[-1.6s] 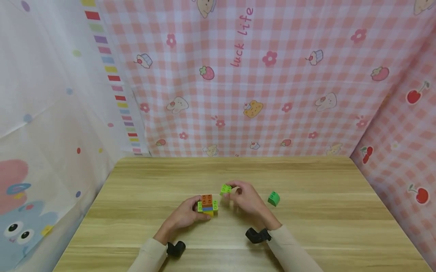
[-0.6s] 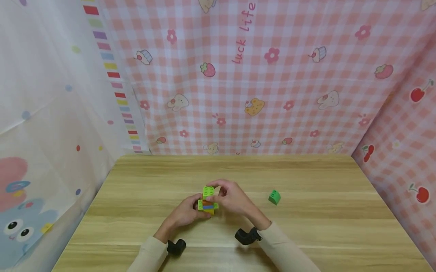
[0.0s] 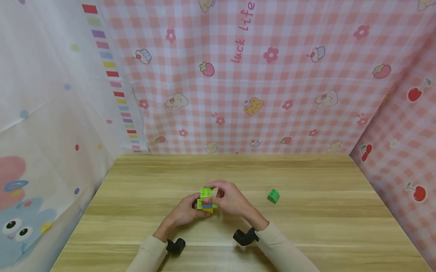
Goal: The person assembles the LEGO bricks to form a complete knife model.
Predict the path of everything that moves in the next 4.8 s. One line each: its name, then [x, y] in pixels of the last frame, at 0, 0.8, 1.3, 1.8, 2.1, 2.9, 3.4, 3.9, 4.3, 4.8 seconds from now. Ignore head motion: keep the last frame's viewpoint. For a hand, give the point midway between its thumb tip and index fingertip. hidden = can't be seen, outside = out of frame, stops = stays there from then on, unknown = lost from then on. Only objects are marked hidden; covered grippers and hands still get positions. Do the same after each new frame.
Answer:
right hand: [204, 192] [204, 193] [204, 193] [204, 193] [204, 193] [204, 194] [204, 194] [209, 191] [229, 180] [259, 175]

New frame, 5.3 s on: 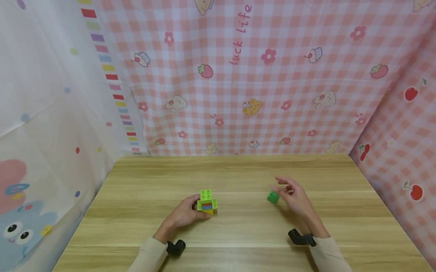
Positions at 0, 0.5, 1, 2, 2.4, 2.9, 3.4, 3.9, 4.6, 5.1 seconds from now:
green curved LEGO brick: [273, 197] [273, 197] [273, 195] [272, 194] [269, 190] [254, 185] [234, 180] [215, 186] [206, 189] [205, 191]
right hand: [271, 181] [270, 188] [269, 191] [269, 190] [265, 186] [250, 182] [232, 178] [213, 183] [204, 188] [203, 189]

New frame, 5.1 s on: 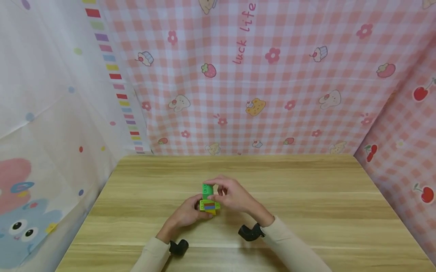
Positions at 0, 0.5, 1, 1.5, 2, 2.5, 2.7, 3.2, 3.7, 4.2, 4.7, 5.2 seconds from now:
multicolored LEGO stack with yellow base: [210, 207] [210, 207] [210, 207] [210, 208] [210, 207] [210, 208] [210, 207] [209, 206] [210, 203] [214, 198] [224, 196] [234, 196]
lime green square LEGO brick: [208, 201] [208, 201] [208, 201] [208, 202] [208, 201] [208, 202] [208, 201] [208, 200] [211, 192] [215, 183] [224, 179] [235, 179]
green curved LEGO brick: [208, 191] [208, 191] [208, 192] [208, 192] [208, 192] [208, 193] [208, 192] [207, 191] [211, 182] [215, 173] [223, 170] [234, 172]
left hand: [212, 204] [212, 203] [213, 204] [212, 204] [213, 204] [213, 203] [213, 203] [213, 202] [210, 197] [211, 191] [221, 190] [232, 190]
right hand: [205, 189] [206, 189] [206, 189] [205, 189] [206, 189] [206, 190] [206, 190] [206, 189] [211, 184] [216, 178] [225, 178] [236, 181]

